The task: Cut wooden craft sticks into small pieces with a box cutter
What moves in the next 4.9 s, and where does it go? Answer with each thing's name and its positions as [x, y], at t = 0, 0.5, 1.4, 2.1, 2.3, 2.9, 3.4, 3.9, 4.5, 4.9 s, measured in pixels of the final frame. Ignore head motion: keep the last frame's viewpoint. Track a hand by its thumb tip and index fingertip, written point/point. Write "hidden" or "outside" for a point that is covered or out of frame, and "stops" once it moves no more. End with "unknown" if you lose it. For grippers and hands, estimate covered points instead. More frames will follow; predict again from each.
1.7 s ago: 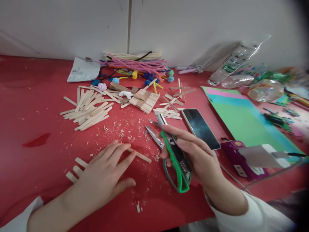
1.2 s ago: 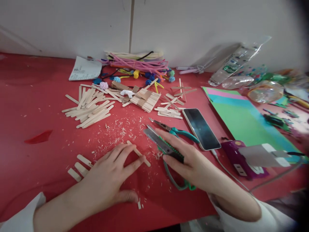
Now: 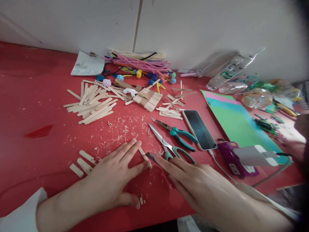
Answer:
green and black box cutter: [154, 158] [154, 158] [163, 164] [166, 160] [163, 165] [188, 178] [176, 173] [166, 169] [152, 157] [184, 181]
left hand: [136, 206]/[149, 160] [137, 206]/[149, 161] [140, 208]/[149, 163] [140, 209]/[149, 163] [140, 212]/[149, 164] [140, 212]/[150, 163] [138, 209]/[150, 163] [138, 209]/[150, 162] [141, 213]/[149, 163] [140, 210]/[149, 164]
right hand: [178, 178]/[154, 159] [176, 177]/[154, 159] [169, 167]/[150, 159] [181, 172]/[153, 157] [176, 169]/[151, 158] [164, 166]/[152, 153] [175, 173]/[156, 153] [177, 174]/[153, 157] [180, 177]/[152, 158] [165, 168]/[152, 154]

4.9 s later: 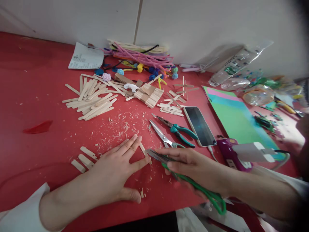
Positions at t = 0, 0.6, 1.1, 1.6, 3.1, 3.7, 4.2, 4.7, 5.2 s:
green and black box cutter: [183, 177] [163, 162] [184, 179] [181, 174] [181, 166] [191, 164] [166, 127] [164, 126] [165, 124]
wooden craft stick: [144, 150] [144, 150] [144, 150] [145, 151] [144, 150] [145, 152] [144, 152] [145, 157] [144, 158]
left hand: [141, 203]/[150, 160] [139, 202]/[151, 158] [142, 199]/[150, 160] [141, 198]/[150, 159] [140, 204]/[150, 160] [141, 197]/[150, 160] [137, 153]/[138, 153] [148, 154]/[145, 152] [143, 151]/[142, 154]
right hand: [166, 164]/[152, 150] [176, 173]/[153, 156] [166, 165]/[151, 152] [167, 168]/[154, 149] [167, 164]/[149, 150] [176, 146]/[163, 131] [159, 129]/[160, 109] stops

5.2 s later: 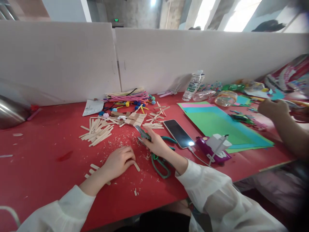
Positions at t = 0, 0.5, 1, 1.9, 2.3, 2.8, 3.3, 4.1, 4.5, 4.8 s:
green and black box cutter: [147, 137] [148, 136] [145, 144] [145, 146] [143, 145] [142, 149] [140, 146] stops
wooden craft stick: [135, 164] [133, 165] [128, 149] [131, 138] [131, 145] [132, 151] stops
left hand: [135, 159]/[134, 162] [132, 159]/[133, 163] [126, 146]/[126, 151] [126, 150]/[126, 157] [128, 148]/[130, 145] [130, 149]/[131, 152] [129, 150]/[128, 155] [127, 150]/[131, 150] [127, 150]/[131, 154] [128, 149]/[129, 151]
right hand: [144, 139]/[141, 127] [145, 139]/[142, 127] [137, 146]/[134, 145] [140, 141]/[143, 148] [138, 147]/[141, 154] [136, 151]/[140, 159] [137, 148]/[141, 157] stops

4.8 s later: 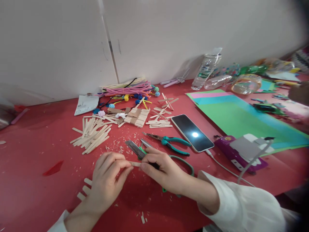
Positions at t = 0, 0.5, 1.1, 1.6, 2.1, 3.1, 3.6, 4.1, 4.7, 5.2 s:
green and black box cutter: [146, 160] [147, 163] [148, 157] [144, 164] [148, 157] [157, 156] [164, 160] [158, 169] [155, 169] [154, 168]
wooden craft stick: [134, 164] [134, 165] [130, 158] [123, 160] [143, 167] [134, 166] [141, 161] [137, 162] stops
left hand: [129, 163]/[130, 167] [129, 163]/[131, 167] [121, 169]/[124, 178] [128, 160]/[132, 167] [139, 181]/[139, 188] [131, 184]/[131, 177] [140, 216]/[148, 170] [138, 218]/[146, 170] [141, 220]/[145, 169] unknown
right hand: [141, 163]/[148, 175] [140, 168]/[146, 178] [142, 156]/[150, 172] [137, 166]/[138, 177] [139, 159]/[143, 170] [154, 157]/[140, 149] [162, 159]/[145, 146] [165, 173]/[145, 161] [164, 176]/[147, 162] [165, 176]/[147, 162]

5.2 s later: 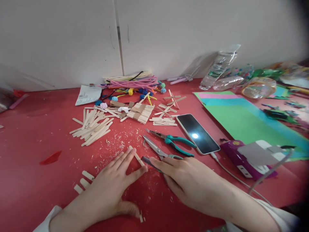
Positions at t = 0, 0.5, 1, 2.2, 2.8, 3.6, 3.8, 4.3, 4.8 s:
green and black box cutter: [155, 167] [146, 162] [156, 169] [149, 164] [175, 179] [163, 173] [157, 172] [146, 162] [169, 173]
right hand: [167, 176]/[149, 160] [167, 182]/[149, 164] [163, 175]/[150, 171] [168, 178]/[151, 171] [159, 173]/[145, 164] [163, 175]/[147, 160] [163, 175]/[147, 160] [170, 175]/[149, 165] [158, 173]/[142, 169]

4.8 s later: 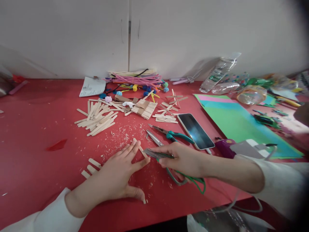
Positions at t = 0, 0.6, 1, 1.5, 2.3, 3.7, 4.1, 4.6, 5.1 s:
green and black box cutter: [171, 162] [170, 150] [160, 140] [156, 144] [149, 153] [160, 143] [159, 141] [152, 148] [147, 155]
wooden craft stick: [142, 150] [142, 151] [138, 160] [139, 153] [139, 158] [141, 149] [140, 150] [128, 136] [125, 132]
left hand: [148, 205]/[150, 160] [144, 188]/[146, 159] [135, 155]/[135, 154] [133, 155]/[131, 158] [135, 157]/[135, 158] [133, 154]/[136, 159] [137, 152]/[140, 152] [127, 138]/[127, 142] [125, 135]/[125, 141]
right hand: [161, 162]/[146, 159] [154, 141]/[151, 132] [152, 141]/[154, 138] [151, 146]/[151, 143] [146, 159]/[142, 144] [149, 141]/[152, 138] [150, 143]/[152, 139] [147, 151]/[144, 131] [160, 138]/[156, 128]

